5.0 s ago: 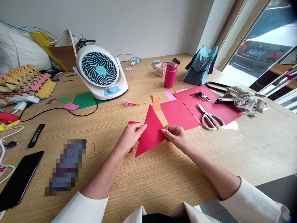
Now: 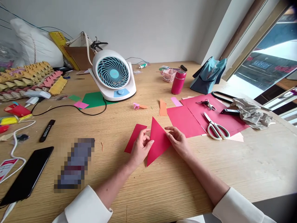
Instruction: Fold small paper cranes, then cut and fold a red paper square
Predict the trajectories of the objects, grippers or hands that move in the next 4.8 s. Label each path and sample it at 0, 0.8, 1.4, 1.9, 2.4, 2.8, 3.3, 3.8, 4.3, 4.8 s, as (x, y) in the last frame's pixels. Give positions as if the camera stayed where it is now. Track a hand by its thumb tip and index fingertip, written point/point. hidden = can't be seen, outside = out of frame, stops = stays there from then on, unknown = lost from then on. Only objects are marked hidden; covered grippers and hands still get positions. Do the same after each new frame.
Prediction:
red folded paper triangle: (157, 141) (158, 152) (161, 153) (159, 153) (160, 154) (160, 157) stops
left hand: (153, 139)/(151, 131) (150, 141)/(160, 140) (173, 171)/(168, 149) (173, 172)/(169, 152) (164, 160)/(166, 160) (159, 148)/(158, 153) (156, 147)/(155, 151) stops
right hand: (167, 132)/(165, 130) (172, 140)/(170, 137) (180, 148)/(175, 148) (178, 153)/(175, 155) (178, 153)/(178, 156) (176, 151)/(179, 154) (177, 150)/(179, 153) (182, 152)/(182, 153) stops

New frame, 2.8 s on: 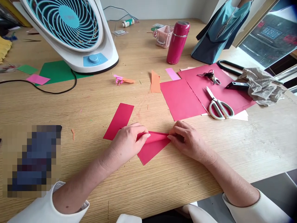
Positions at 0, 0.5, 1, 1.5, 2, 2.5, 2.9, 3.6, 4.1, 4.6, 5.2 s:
red folded paper triangle: (149, 144) (150, 145) (151, 144) (149, 145) (149, 144) (149, 144) (149, 144) (146, 138) stops
left hand: (147, 134)/(146, 140) (144, 133)/(143, 137) (144, 133)/(143, 137) (143, 131)/(141, 137) (142, 132)/(141, 137) (143, 132)/(142, 135) (143, 132)/(143, 131) (149, 149)/(158, 140) stops
right hand: (169, 135)/(172, 139) (170, 134)/(173, 138) (176, 137)/(176, 138) (174, 136)/(177, 139) (174, 136)/(177, 139) (173, 137)/(168, 136) (167, 144)/(159, 138) (167, 145)/(159, 138) (170, 144)/(163, 140) (169, 153)/(166, 142) (177, 137)/(177, 139)

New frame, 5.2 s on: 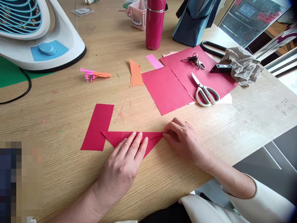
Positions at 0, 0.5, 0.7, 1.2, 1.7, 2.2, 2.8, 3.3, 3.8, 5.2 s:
red folded paper triangle: (133, 141) (133, 141) (133, 141) (133, 141) (133, 141) (134, 141) (133, 141) (133, 141) (133, 141) (129, 148)
left hand: (136, 154)/(146, 140) (135, 154)/(148, 139) (136, 154)/(149, 139) (137, 154)/(149, 139) (136, 154)/(149, 139) (136, 156)/(148, 139) (137, 157)/(149, 140) (141, 156)/(150, 139) (141, 157)/(149, 139) (122, 157)/(122, 150)
right hand: (166, 133)/(166, 135) (169, 131)/(169, 134) (174, 134)/(168, 134) (171, 144)/(160, 135) (171, 146)/(158, 138) (170, 146)/(158, 138) (170, 147)/(157, 136) (169, 147)/(155, 137) (169, 146)/(155, 136) (163, 146)/(164, 129)

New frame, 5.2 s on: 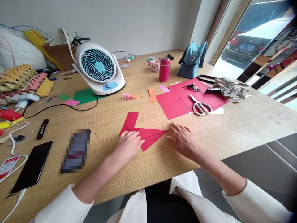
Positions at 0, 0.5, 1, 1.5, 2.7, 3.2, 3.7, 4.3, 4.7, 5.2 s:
red folded paper triangle: (147, 137) (148, 136) (150, 122) (147, 122) (148, 119) (146, 120) (116, 123) (119, 119) stops
red paper square: (173, 105) (173, 105) (173, 105) (173, 105) (173, 105) (173, 105) (171, 105) (175, 152) (162, 129) (144, 113)
left hand: (143, 140)/(142, 138) (146, 130)/(145, 128) (137, 110)/(136, 108) (136, 110)/(135, 104) (138, 109)/(138, 108) (140, 112)/(140, 108) (115, 116)/(113, 114) (167, 149)/(171, 137) (145, 125)/(155, 128) (132, 109)/(131, 108)
right hand: (169, 137)/(169, 127) (154, 127)/(153, 126) (162, 115)/(163, 121) (162, 116)/(159, 114) (163, 112)/(165, 116) (161, 114)/(162, 118) (170, 120)/(173, 110) (190, 179)/(176, 167) (173, 128)/(170, 132) (164, 107)/(162, 104)

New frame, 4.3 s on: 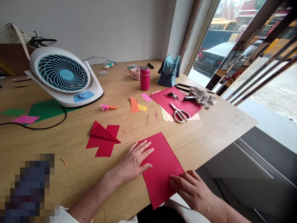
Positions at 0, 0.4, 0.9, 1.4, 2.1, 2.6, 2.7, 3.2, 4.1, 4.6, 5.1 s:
red paper square: (161, 166) (145, 145) (124, 128) (133, 133) (130, 124) (129, 123) (129, 122) (135, 127) (134, 132) stops
left hand: (152, 165)/(156, 150) (125, 146)/(137, 145) (108, 126)/(108, 124) (120, 130)/(115, 126) (118, 134)/(120, 129) (123, 135)/(122, 134) (123, 134)/(122, 130) (123, 133)/(119, 138) (121, 132)/(118, 138) stops
right hand: (177, 194)/(163, 184) (156, 144)/(153, 147) (145, 122)/(144, 118) (143, 124)/(148, 129) (145, 125)/(142, 121) (144, 128)/(143, 128) (145, 125)/(144, 128) (144, 124)/(143, 124) (146, 122)/(148, 117) (147, 121)/(149, 125) (147, 121)/(148, 125)

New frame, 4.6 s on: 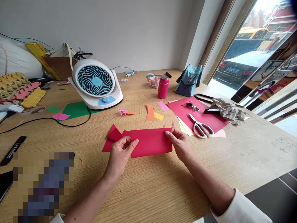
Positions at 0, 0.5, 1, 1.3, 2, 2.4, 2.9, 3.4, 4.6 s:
red paper square: (151, 142) (152, 142) (151, 144) (151, 144) (151, 144) (151, 144) (152, 144) (152, 144) (156, 159)
left hand: (139, 141)/(133, 146) (139, 140)/(133, 147) (136, 138)/(131, 147) (136, 139)/(130, 148) (135, 139)/(129, 148) (136, 139)/(129, 148) (135, 139)/(130, 148) (136, 139)/(131, 148) (140, 155)/(137, 159)
right hand: (166, 132)/(167, 136) (166, 132)/(166, 136) (165, 133)/(167, 137) (165, 133)/(167, 137) (165, 133)/(165, 136) (165, 133)/(165, 136) (166, 132)/(167, 138) (166, 132)/(168, 139) (165, 145)/(166, 147)

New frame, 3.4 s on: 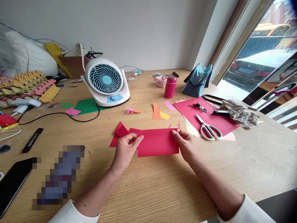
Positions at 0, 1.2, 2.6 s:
red paper square: (158, 142) (160, 158) (159, 155)
left hand: (143, 136)/(137, 145) (145, 153)/(142, 156) (170, 175)/(165, 154)
right hand: (173, 131)/(174, 138) (171, 145)/(171, 147) (172, 156)/(170, 156)

